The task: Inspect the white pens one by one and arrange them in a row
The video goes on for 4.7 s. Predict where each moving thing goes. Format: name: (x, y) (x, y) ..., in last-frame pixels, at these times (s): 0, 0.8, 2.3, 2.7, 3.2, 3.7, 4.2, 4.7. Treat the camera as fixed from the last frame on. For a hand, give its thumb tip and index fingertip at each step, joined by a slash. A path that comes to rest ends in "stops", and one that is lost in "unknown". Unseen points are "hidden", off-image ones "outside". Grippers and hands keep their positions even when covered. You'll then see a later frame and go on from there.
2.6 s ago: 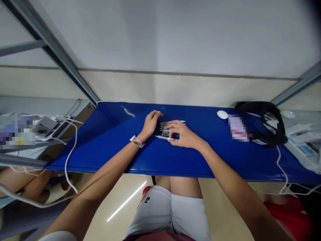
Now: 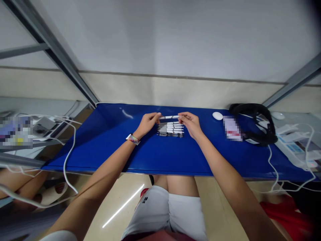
left hand: (162, 115)/(162, 120) (160, 113)/(160, 119) (161, 113)/(159, 123) (161, 112)/(162, 115) (163, 118)/(162, 111) (163, 117)/(162, 116) stops
right hand: (179, 117)/(179, 115) (182, 115)/(181, 114) (180, 116)/(180, 115) (179, 116)/(179, 116) (181, 115)/(180, 115) (181, 115)/(180, 115) (185, 113)/(182, 113) (186, 110)/(184, 110)

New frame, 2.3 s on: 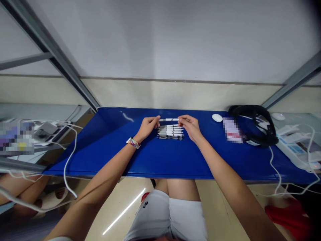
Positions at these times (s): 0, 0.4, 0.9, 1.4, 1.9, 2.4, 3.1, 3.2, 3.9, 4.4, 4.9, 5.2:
left hand: (160, 116)/(159, 126) (160, 116)/(162, 118) (163, 121)/(161, 114) (162, 120)/(161, 119) stops
right hand: (179, 119)/(179, 118) (179, 119)/(178, 119) (180, 118)/(180, 118) (180, 118)/(180, 118) (184, 115)/(181, 115) (185, 113)/(183, 113) (185, 112)/(183, 114) (185, 111)/(183, 114) (185, 114)/(184, 114) (186, 116)/(184, 113) stops

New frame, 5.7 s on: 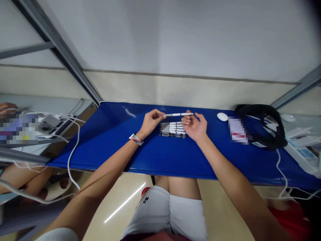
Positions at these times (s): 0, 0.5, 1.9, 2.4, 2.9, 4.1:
white pen with grey grip: (178, 114) (178, 115) (174, 120) (174, 122) stops
left hand: (167, 117)/(165, 116) (168, 117)/(165, 117) (163, 120)/(166, 121) (161, 122)/(166, 122) (166, 117)/(169, 115) (166, 118)/(170, 124)
right hand: (193, 114)/(191, 112) (192, 112)/(191, 112) (186, 120)/(182, 120) (186, 121)/(183, 123) (179, 121)/(178, 117) (175, 122)/(173, 123)

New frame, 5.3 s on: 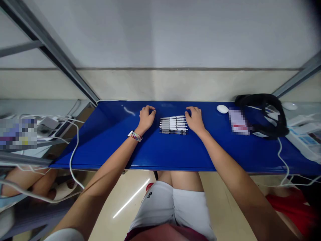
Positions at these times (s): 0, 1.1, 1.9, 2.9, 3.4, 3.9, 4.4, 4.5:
left hand: (154, 111)/(155, 110) (150, 112)/(145, 108) stops
right hand: (187, 112)/(184, 109) (196, 113)/(197, 109) stops

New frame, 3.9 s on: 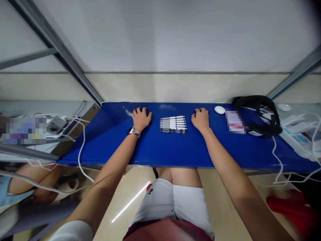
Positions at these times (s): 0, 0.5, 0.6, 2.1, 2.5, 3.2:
left hand: (151, 113)/(146, 109) (151, 113)/(146, 109) (151, 113)/(146, 109) (151, 113)/(148, 109) (151, 113)/(148, 109) (157, 109)/(163, 108)
right hand: (195, 114)/(195, 110) (195, 114)/(195, 110) (195, 114)/(195, 110) (194, 114)/(195, 111) (194, 112)/(194, 109) (183, 114)/(179, 111)

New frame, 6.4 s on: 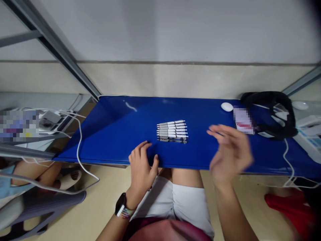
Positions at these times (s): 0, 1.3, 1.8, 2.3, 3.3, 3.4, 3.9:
dark grey pen: (173, 141) (172, 136) (172, 136) (172, 136) (171, 140) (171, 137) (171, 106)
left hand: (158, 155)/(153, 144) (161, 119)/(168, 119) (163, 120)/(168, 119) (162, 119)/(168, 120) (162, 131)/(163, 127) (164, 132)/(164, 124) (166, 109)/(167, 107)
right hand: (211, 140)/(208, 125) (179, 117)/(175, 118) (178, 119)/(175, 118) (178, 119)/(175, 118) (174, 143)/(172, 143) (174, 140)/(172, 141) (181, 103)/(180, 106)

